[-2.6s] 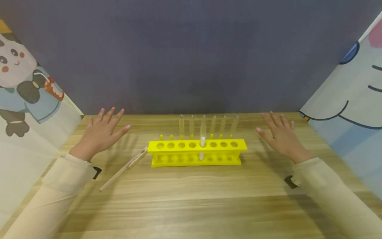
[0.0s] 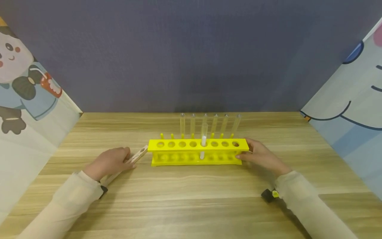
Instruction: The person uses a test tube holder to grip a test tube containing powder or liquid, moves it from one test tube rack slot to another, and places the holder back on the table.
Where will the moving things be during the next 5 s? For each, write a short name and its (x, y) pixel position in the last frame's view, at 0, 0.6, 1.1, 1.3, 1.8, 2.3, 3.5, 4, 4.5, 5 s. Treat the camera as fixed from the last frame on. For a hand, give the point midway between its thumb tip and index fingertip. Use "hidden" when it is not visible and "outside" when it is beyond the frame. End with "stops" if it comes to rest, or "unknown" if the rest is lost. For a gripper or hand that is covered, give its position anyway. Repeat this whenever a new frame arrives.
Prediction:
wooden test tube holder: (131, 160) (132, 159) (130, 157) (129, 154) (125, 144) (125, 137) (154, 138) (162, 138) (171, 136) (176, 134)
left hand: (131, 166) (130, 167) (128, 162) (127, 160) (123, 148) (123, 141) (151, 141) (160, 140) (169, 140) (174, 138)

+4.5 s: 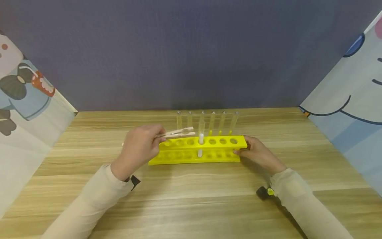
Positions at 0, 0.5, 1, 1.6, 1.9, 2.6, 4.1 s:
wooden test tube holder: (167, 135) (171, 133) (174, 132) (177, 133) (177, 133) (178, 127) (184, 123)
left hand: (165, 138) (171, 136) (173, 135) (175, 136) (176, 136) (175, 131) (182, 126)

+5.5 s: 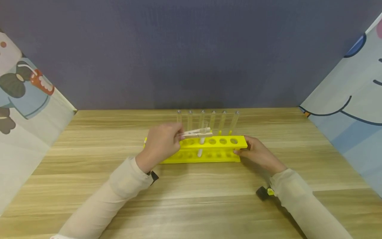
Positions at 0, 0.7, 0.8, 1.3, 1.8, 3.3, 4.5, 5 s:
wooden test tube holder: (186, 134) (186, 137) (186, 137) (185, 136) (184, 133) (182, 124) (185, 118) (189, 117)
glass test tube with white powder: (203, 138) (203, 137) (203, 137) (202, 136) (202, 133) (201, 124) (202, 120) (207, 120)
left hand: (183, 137) (184, 141) (184, 141) (183, 140) (183, 137) (181, 127) (182, 122) (187, 120)

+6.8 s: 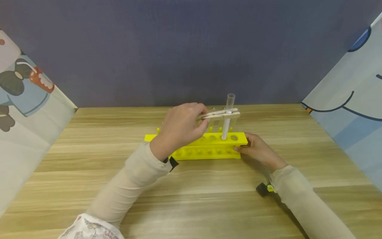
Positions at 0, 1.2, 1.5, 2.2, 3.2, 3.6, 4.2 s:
wooden test tube holder: (210, 115) (210, 121) (210, 122) (211, 126) (210, 132) stops
glass test tube with white powder: (227, 118) (226, 122) (226, 125) (226, 131) (225, 136) stops
left hand: (208, 119) (208, 122) (209, 125) (210, 129) (210, 135) stops

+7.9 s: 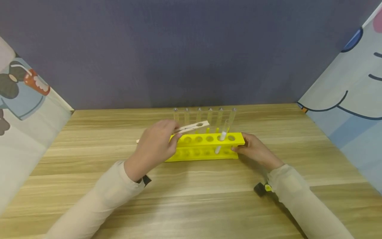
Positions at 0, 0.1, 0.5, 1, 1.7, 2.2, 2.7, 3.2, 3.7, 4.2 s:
wooden test tube holder: (181, 129) (179, 130) (167, 132) (151, 133) (134, 134) (121, 136) (118, 142) (119, 147) (122, 152) (123, 154)
left hand: (181, 133) (178, 135) (166, 136) (149, 136) (134, 138) (121, 140) (116, 145) (116, 150) (118, 158) (120, 161)

